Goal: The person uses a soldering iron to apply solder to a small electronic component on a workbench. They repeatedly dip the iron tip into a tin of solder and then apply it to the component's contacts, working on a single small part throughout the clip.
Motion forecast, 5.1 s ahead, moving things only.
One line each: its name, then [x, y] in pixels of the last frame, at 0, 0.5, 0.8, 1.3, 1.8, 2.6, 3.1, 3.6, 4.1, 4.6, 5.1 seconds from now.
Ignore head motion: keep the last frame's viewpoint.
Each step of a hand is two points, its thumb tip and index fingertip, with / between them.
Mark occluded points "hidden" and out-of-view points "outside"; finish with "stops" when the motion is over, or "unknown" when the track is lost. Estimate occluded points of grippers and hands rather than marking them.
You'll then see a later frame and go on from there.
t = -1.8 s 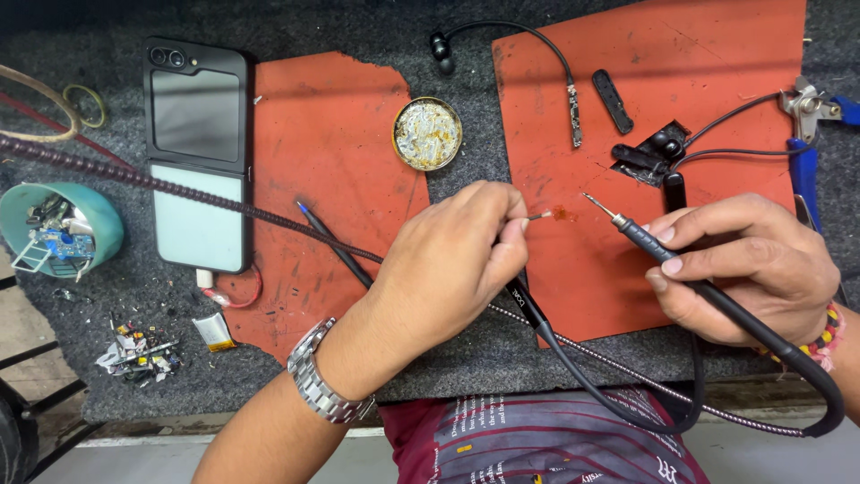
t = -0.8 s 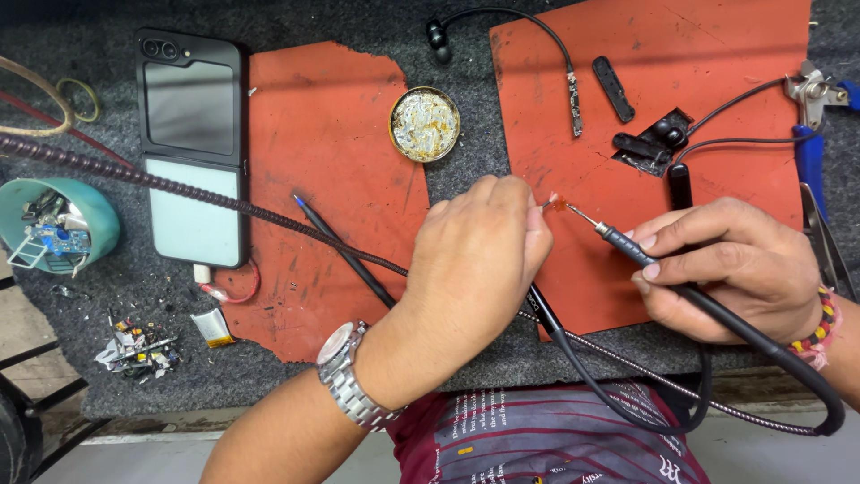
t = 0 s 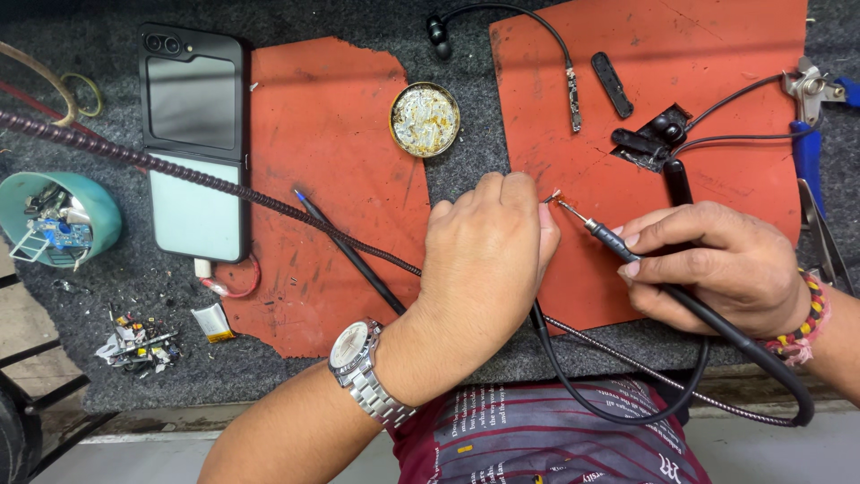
black soldering iron: [658, 278] [661, 279] [659, 277] [660, 278] [664, 278] [663, 279] [663, 278] [663, 277] [663, 277] [684, 267] [636, 218]
right hand: [628, 280]/[635, 266] [629, 285]/[636, 267] [628, 280]/[634, 266] [629, 283]/[637, 267] [631, 281]/[640, 265] [631, 285]/[639, 269] [633, 281]/[640, 269] [632, 281]/[641, 269] [634, 281]/[641, 269] [652, 267]/[668, 257] [600, 220]/[615, 195]

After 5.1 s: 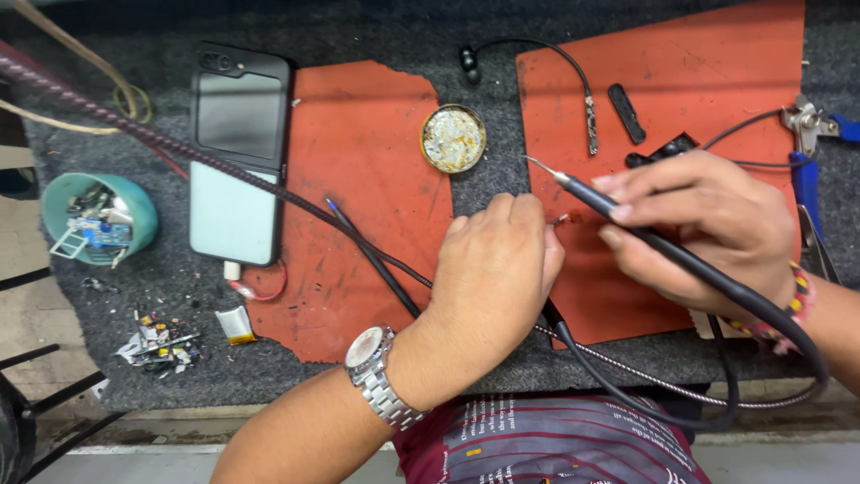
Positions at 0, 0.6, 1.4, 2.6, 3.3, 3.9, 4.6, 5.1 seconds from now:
black soldering iron: [648, 234] [638, 233] [646, 248] [643, 243] [660, 216] [663, 223] [667, 212] [667, 211]
round solder tin: [453, 138] [453, 138] [541, 169] [547, 171] stops
black neckband earphones with small wired component: [556, 320] [568, 285] [586, 266] stops
left hand: [549, 235]/[530, 232] [544, 234]/[525, 230] [545, 214]/[523, 110] [549, 217]/[529, 113] stops
right hand: [613, 235]/[628, 212] [608, 230]/[621, 205] [611, 242]/[625, 219] [603, 235]/[615, 218] [624, 210]/[636, 192] [627, 220]/[632, 206] [629, 203]/[637, 187] [626, 202]/[634, 185]

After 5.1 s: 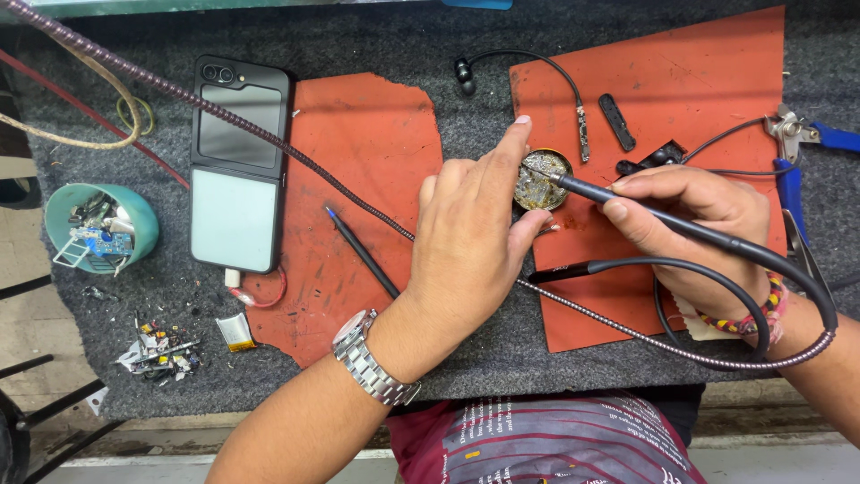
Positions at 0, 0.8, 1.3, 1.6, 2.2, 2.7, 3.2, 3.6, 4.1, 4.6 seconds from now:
black soldering iron: [656, 216] [657, 212] [662, 212] [658, 214] [657, 215] [658, 214] [656, 216] [670, 217] [674, 295] [661, 325]
black neckband earphones with small wired component: [576, 270] [576, 270] [576, 270] [576, 270] [576, 270] [576, 270] [576, 270] [576, 270] [572, 306] [568, 313]
left hand: [546, 223]/[521, 122] [546, 223]/[520, 120] [545, 224]/[520, 122] [546, 223]/[519, 120] [547, 224]/[520, 121] [547, 223]/[520, 120] [545, 222]/[521, 121] [545, 221]/[518, 117] [540, 238]/[531, 211] [548, 239]/[535, 233]
right hand: [616, 208]/[624, 192] [628, 207]/[629, 194] [631, 200]/[633, 189] [626, 206]/[627, 194] [622, 209]/[627, 199] [623, 210]/[629, 200] [621, 212]/[626, 197] [640, 217]/[646, 201] [649, 302]/[684, 286] [636, 329]/[674, 319]

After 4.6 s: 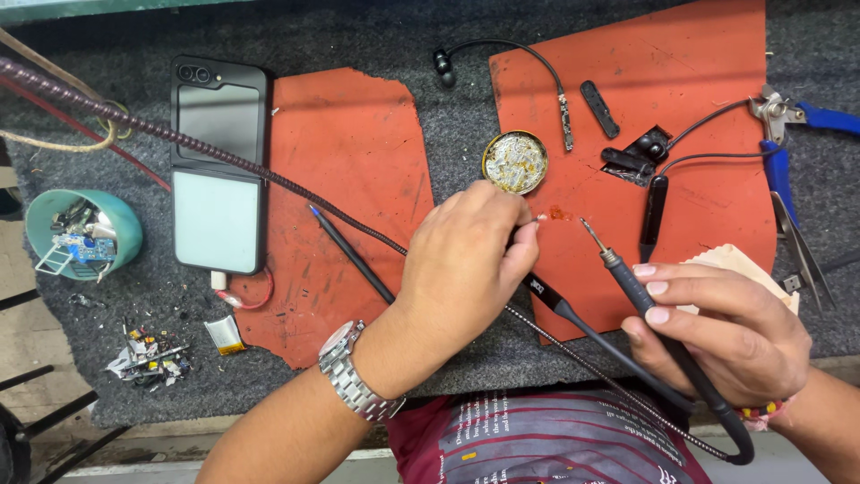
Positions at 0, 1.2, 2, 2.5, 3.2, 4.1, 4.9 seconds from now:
black soldering iron: [650, 312] [670, 286] [661, 290] [658, 295] [645, 293] [636, 296] [637, 297]
black neckband earphones with small wired component: [556, 302] [508, 341] [518, 337] [526, 343] stops
left hand: [534, 229]/[521, 224] [541, 228]/[533, 220] [537, 229]/[532, 218] [544, 225]/[540, 221] [544, 227]/[530, 224] stops
right hand: [626, 316]/[662, 305] [644, 285]/[668, 269] [637, 293]/[657, 275] [634, 294]/[653, 277] [620, 292]/[635, 274] [616, 300]/[621, 285] [616, 300]/[622, 286]

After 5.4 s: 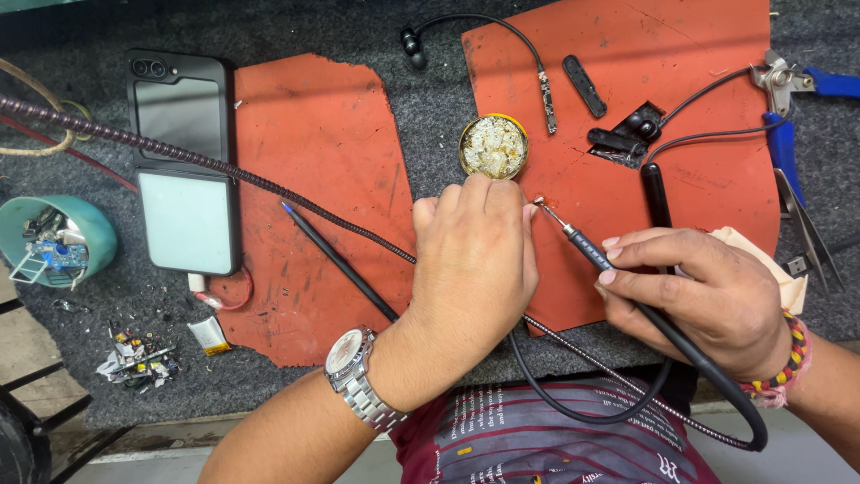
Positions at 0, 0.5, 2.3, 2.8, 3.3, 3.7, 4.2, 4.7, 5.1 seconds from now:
black soldering iron: [629, 288] [627, 287] [624, 290] [624, 290] [625, 292] [624, 292] [659, 280] [681, 268] [649, 272]
black neckband earphones with small wired component: [513, 340] [513, 341] [510, 336] [511, 337] [512, 337] [512, 337] [512, 327] [522, 313] [525, 314]
left hand: [531, 214]/[516, 212] [530, 214]/[516, 212] [516, 221]/[501, 223] [515, 220]/[501, 223] [515, 220]/[500, 221] [515, 220]/[500, 221] [514, 226]/[513, 225] [530, 239]/[530, 236] [543, 246]/[544, 239]
right hand: [608, 291]/[610, 278] [608, 289]/[610, 275] [602, 285]/[601, 273] [602, 290]/[602, 274] [603, 291]/[601, 276] [604, 291]/[601, 275] [633, 284]/[655, 268] [653, 282]/[674, 254] [595, 273]/[615, 258]

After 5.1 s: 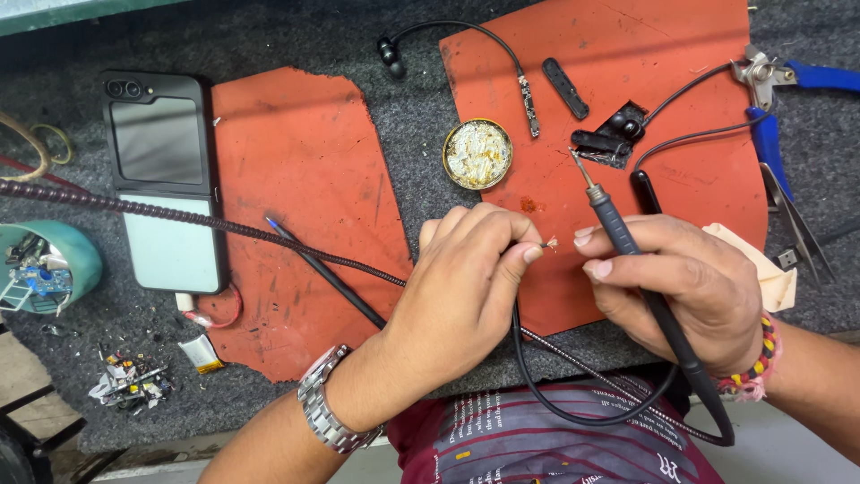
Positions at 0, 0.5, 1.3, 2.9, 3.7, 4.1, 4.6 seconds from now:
black soldering iron: [638, 273] [620, 274] [644, 296] [618, 295] stops
left hand: [531, 250]/[532, 244] [531, 248]/[529, 243] [514, 221]/[502, 215] [518, 220]/[500, 231] stops
right hand: [585, 275]/[603, 260] [577, 274]/[586, 256] [628, 300]/[622, 273] [595, 294]/[594, 271] stops

